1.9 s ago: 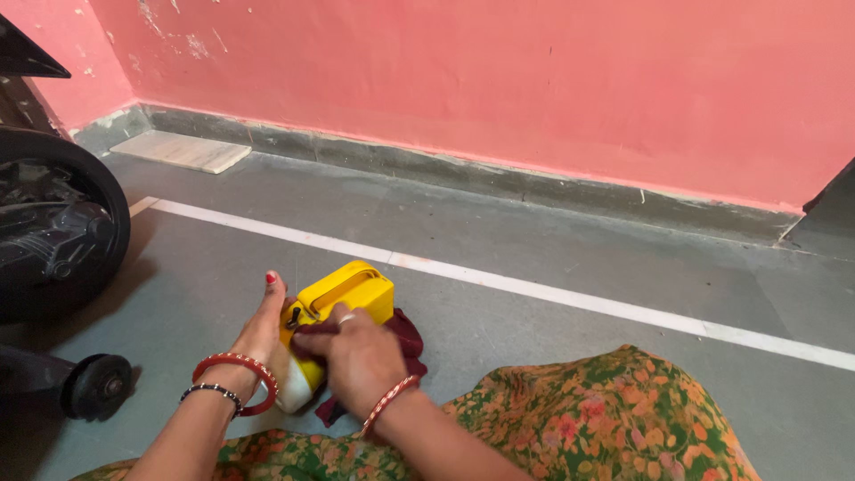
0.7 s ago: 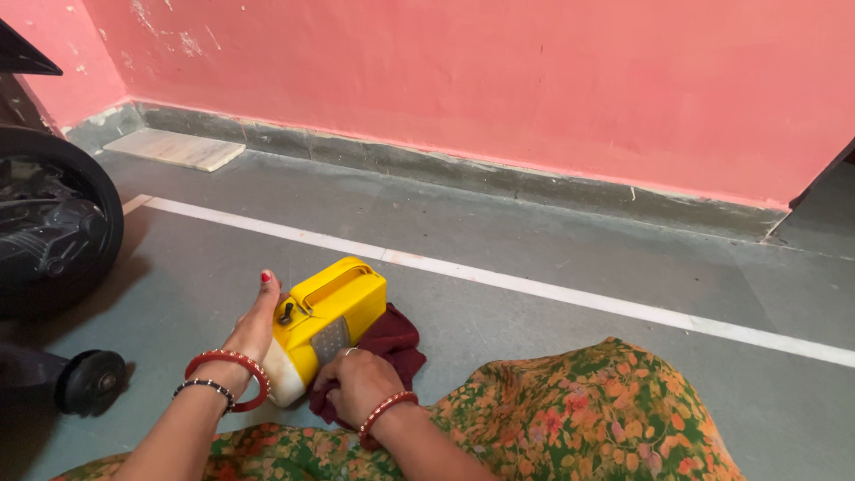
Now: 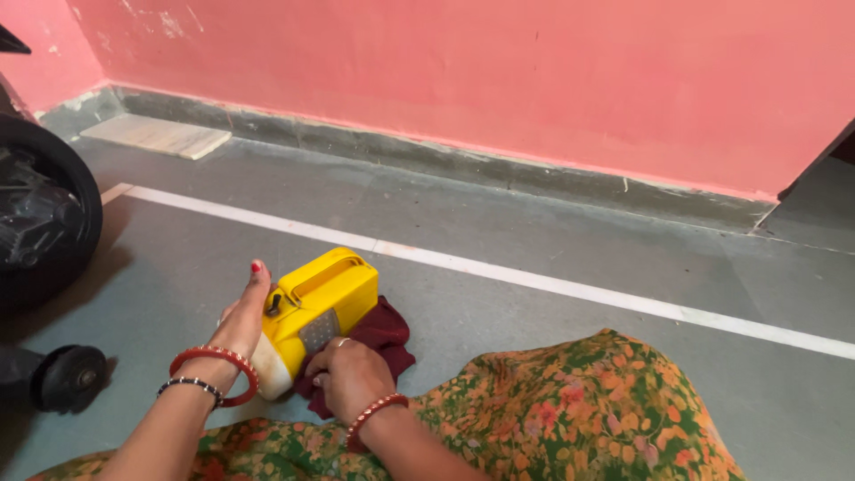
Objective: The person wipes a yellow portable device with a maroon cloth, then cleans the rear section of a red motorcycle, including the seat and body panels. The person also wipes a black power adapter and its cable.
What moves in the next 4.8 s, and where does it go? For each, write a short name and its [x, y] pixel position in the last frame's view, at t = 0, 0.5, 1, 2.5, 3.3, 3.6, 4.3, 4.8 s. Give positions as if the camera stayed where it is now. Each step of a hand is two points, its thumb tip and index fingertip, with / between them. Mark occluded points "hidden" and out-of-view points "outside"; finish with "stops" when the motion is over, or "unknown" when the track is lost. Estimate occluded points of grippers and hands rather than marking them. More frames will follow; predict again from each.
yellow portable torch with white rim: [315, 317] [321, 307] [319, 309] [316, 314] [315, 315] [319, 297] [320, 304] [315, 304]
left hand: [261, 262]/[266, 294] [267, 263]/[269, 290] [268, 261]/[265, 289] [269, 263]/[268, 273] [267, 263]/[264, 272] [256, 264]/[280, 295] [265, 268]/[282, 291] [312, 305]/[278, 278]
right hand: [315, 377]/[309, 373] [298, 357]/[294, 340] [309, 356]/[298, 339] [321, 364]/[318, 357] [299, 382]/[302, 377] [278, 345]/[271, 331] [292, 329]/[289, 315] [314, 367]/[316, 350]

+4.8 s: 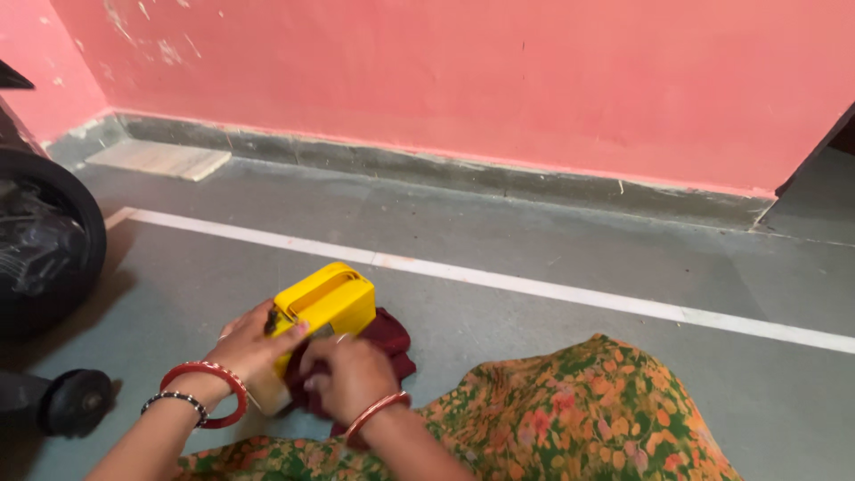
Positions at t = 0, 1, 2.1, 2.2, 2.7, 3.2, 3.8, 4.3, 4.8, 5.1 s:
yellow portable torch with white rim: [311, 325] [338, 327] [338, 327] [325, 295] [277, 302] [265, 311] [286, 315] [289, 323] [277, 327] [286, 312]
maroon cloth: [381, 347] [464, 307] [361, 358] [384, 360] [367, 353] [346, 378] [351, 366] [365, 380] [364, 320] [361, 344]
left hand: [309, 325]/[276, 298] [439, 250]/[395, 273] [294, 284]/[286, 266] [286, 303]/[280, 287] [289, 296]/[293, 306] [325, 364]/[292, 298] [308, 377]/[288, 301] [317, 367]/[283, 298] [311, 374]/[288, 320] [309, 379]/[286, 311]
right hand: [311, 388]/[312, 372] [481, 197]/[484, 161] [339, 313]/[326, 316] [300, 362]/[294, 343] [311, 327]/[310, 296] [327, 342]/[308, 301] [345, 338]/[334, 286] [376, 334]/[377, 309] [275, 305]/[290, 281] [312, 259]/[325, 268]

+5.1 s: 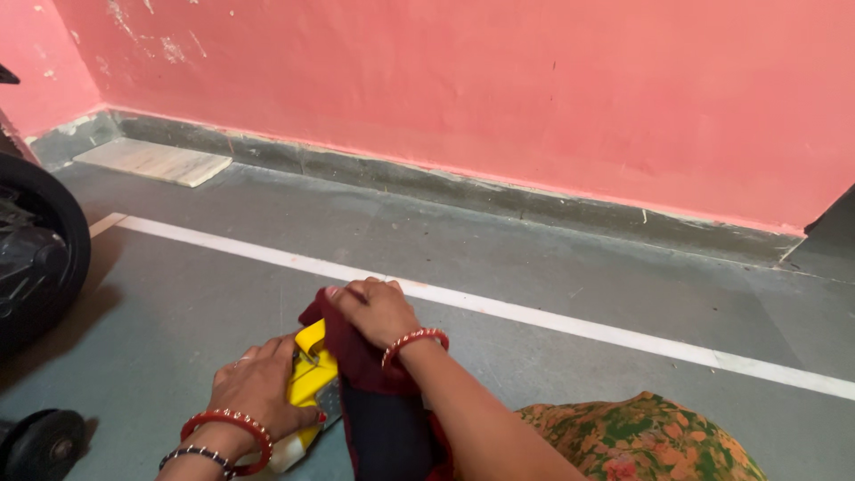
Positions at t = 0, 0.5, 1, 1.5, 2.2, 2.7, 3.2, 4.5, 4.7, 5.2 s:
yellow portable torch with white rim: [314, 377] [299, 399] [312, 389] [319, 388] [298, 420] [312, 410] [328, 378] [309, 372] [319, 358] [311, 368]
maroon cloth: [377, 387] [363, 400] [370, 396] [379, 402] [391, 417] [387, 444] [390, 435] [361, 405] [356, 421] [350, 432]
left hand: [318, 428]/[293, 345] [314, 424]/[294, 357] [316, 434]/[307, 341] [313, 432]/[300, 346] [250, 435]/[262, 343] [280, 364]/[309, 348] [305, 324]/[288, 306] [295, 320]/[297, 312] stops
right hand: [327, 292]/[338, 299] [297, 341]/[322, 321] [346, 298]/[360, 320] [371, 339]/[384, 301] [405, 326]/[400, 315] [368, 336]/[363, 336] [364, 358]/[371, 360] [326, 372]/[317, 356] [308, 401]/[307, 390] [315, 393]/[311, 373]

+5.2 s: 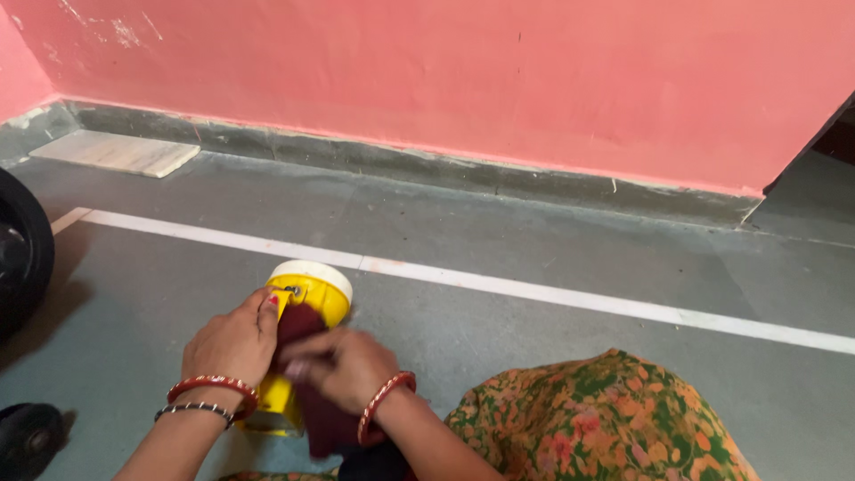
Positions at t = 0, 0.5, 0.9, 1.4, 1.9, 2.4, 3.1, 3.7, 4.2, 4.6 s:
maroon cloth: [331, 404] [342, 427] [318, 438] [327, 437] [331, 428] [331, 425] [359, 353] [326, 338] [313, 371] [339, 368]
left hand: [269, 303]/[269, 292] [271, 301]/[267, 289] [269, 303]/[263, 294] [271, 304]/[264, 289] [270, 302]/[265, 291] [271, 303]/[267, 294] [285, 283]/[261, 289] [276, 284]/[268, 298] stops
right hand: [294, 368]/[288, 350] [306, 394]/[317, 381] [299, 393]/[313, 379] [307, 391]/[320, 380] [312, 372]/[321, 361] [322, 371]/[323, 359] [310, 313]/[313, 280] [319, 335]/[295, 300] [311, 358]/[304, 325] [328, 321]/[311, 293]

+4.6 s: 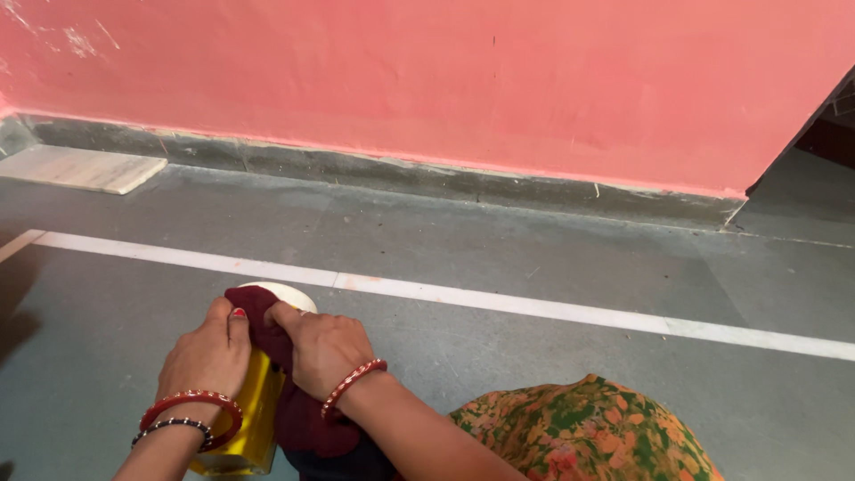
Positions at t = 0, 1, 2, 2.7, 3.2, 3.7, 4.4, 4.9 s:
yellow portable torch with white rim: [255, 382] [262, 382] [259, 393] [255, 391] [261, 391] [263, 385] [257, 395] [253, 400]
maroon cloth: [310, 402] [333, 401] [322, 406] [315, 406] [318, 406] [323, 401] [314, 417] [307, 422]
left hand: [235, 316]/[232, 324] [244, 321]/[247, 326] [248, 327]/[248, 320] [251, 322]/[250, 320] [248, 326]/[246, 333] [249, 322]/[246, 324] [248, 323]/[246, 324] [242, 322]/[241, 316]
right hand: [296, 350]/[277, 321] [314, 312]/[323, 297] [297, 338]/[286, 331] [286, 344]/[274, 343] [287, 345]/[279, 343] [292, 329]/[286, 328] [278, 360]/[268, 357] [274, 365]/[264, 362]

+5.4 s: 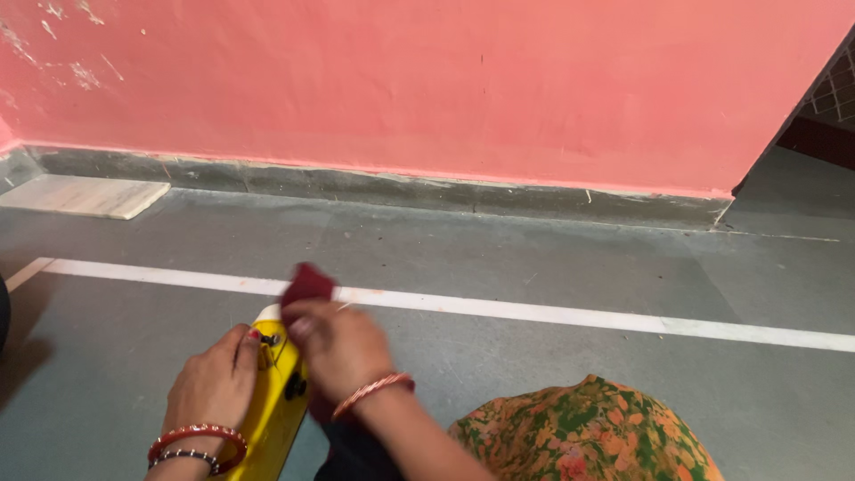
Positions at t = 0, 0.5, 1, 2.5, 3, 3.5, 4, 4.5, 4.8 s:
yellow portable torch with white rim: [275, 395] [274, 394] [261, 409] [211, 470] [208, 464] outside outside outside outside
maroon cloth: [335, 394] [324, 395] [318, 352] [286, 419] [297, 426] [294, 459] [296, 477] [299, 448] [292, 474]
left hand: [250, 336]/[250, 337] [275, 357]/[255, 345] [248, 381]/[237, 363] [163, 370]/[144, 393] [181, 383]/[154, 385] [172, 407]/[162, 417] [210, 383]/[189, 384] [191, 390]/[186, 385] [202, 397]/[186, 441]
right hand: [300, 324]/[292, 315] [309, 335]/[310, 319] [259, 333]/[247, 303] [210, 405]/[216, 363] [273, 367]/[266, 348] [195, 379]/[189, 350] [241, 387]/[262, 377] [219, 377]/[222, 381] [196, 370]/[209, 352]

